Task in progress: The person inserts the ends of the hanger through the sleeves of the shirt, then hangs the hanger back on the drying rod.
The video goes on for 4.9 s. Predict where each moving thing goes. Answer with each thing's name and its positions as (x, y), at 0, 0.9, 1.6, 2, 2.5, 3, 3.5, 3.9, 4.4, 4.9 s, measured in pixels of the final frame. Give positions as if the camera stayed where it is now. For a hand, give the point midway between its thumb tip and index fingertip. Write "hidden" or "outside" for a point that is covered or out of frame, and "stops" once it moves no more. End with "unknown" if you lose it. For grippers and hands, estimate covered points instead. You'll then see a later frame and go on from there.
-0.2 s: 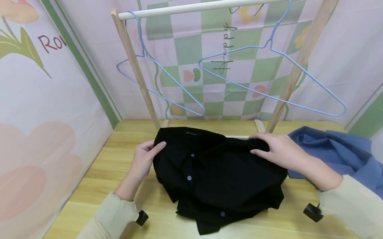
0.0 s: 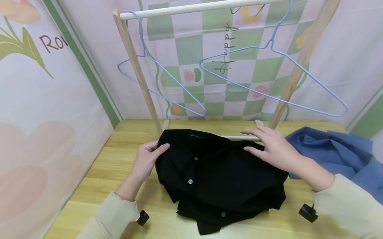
left hand: (177, 147) (179, 147) (183, 145) (183, 142) (187, 143) (187, 144) (177, 140) (177, 145) stops
right hand: (250, 142) (244, 149) (244, 150) (241, 153) (243, 158) (242, 157) (251, 152) (258, 147) (262, 144) (266, 144)

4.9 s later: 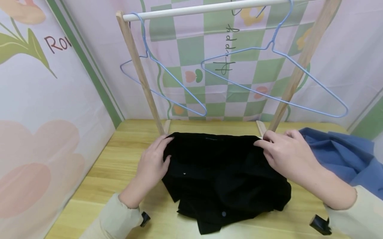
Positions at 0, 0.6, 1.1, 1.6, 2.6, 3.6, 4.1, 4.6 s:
left hand: (180, 146) (172, 141) (176, 151) (176, 151) (178, 153) (189, 156) (180, 140) (174, 144)
right hand: (267, 145) (276, 138) (280, 144) (272, 150) (265, 150) (258, 152) (254, 153) (254, 153)

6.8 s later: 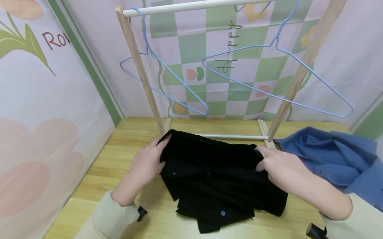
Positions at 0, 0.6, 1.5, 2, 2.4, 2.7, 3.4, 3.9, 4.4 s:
black button-up shirt: (220, 179) (220, 183) (220, 174) (219, 175) (219, 175) stops
left hand: (176, 148) (179, 159) (171, 138) (168, 139) (168, 138) (166, 133) (163, 132) (166, 130) (167, 131)
right hand: (271, 171) (269, 171) (263, 146) (255, 163) (257, 157) (252, 158) (242, 158) (243, 146) (240, 134)

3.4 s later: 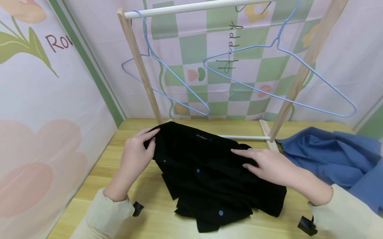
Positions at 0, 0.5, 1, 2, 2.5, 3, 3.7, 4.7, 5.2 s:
light blue wire hanger: (158, 74) (158, 74) (158, 74) (158, 74) (158, 74) (158, 74) (158, 74) (164, 62) (173, 63)
left hand: (165, 133) (167, 130) (168, 132) (170, 134) (170, 137) stops
right hand: (244, 158) (244, 146) (241, 135) (223, 92) (205, 92) (198, 89) (196, 95) (205, 87) (216, 88)

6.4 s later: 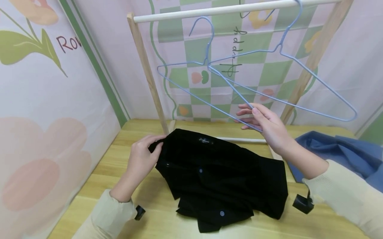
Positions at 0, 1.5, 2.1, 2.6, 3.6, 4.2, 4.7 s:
light blue wire hanger: (209, 82) (239, 120) (241, 135) (243, 140) (229, 147) (221, 147) (222, 152)
left hand: (172, 140) (172, 142) (169, 142) (168, 138) (177, 140) (181, 142) (176, 139)
right hand: (251, 107) (298, 140) (306, 151) (309, 154) (294, 158) (287, 158) (292, 159)

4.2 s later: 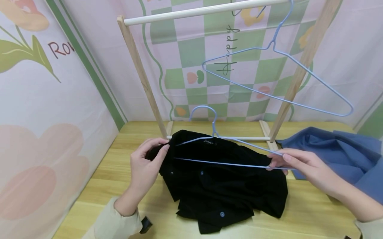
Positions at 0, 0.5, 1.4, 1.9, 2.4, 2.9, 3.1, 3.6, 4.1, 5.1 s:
light blue wire hanger: (217, 147) (218, 152) (222, 147) (231, 147) (232, 148) (213, 151) (211, 150) (208, 151) (205, 153) (204, 154)
left hand: (177, 144) (171, 141) (166, 140) (161, 139) (165, 141) (185, 150) (198, 157) (206, 163) (184, 142) (188, 148)
right hand: (284, 156) (289, 156) (296, 155) (309, 152) (311, 153) (287, 160) (285, 161) (276, 163) (272, 165) (274, 166)

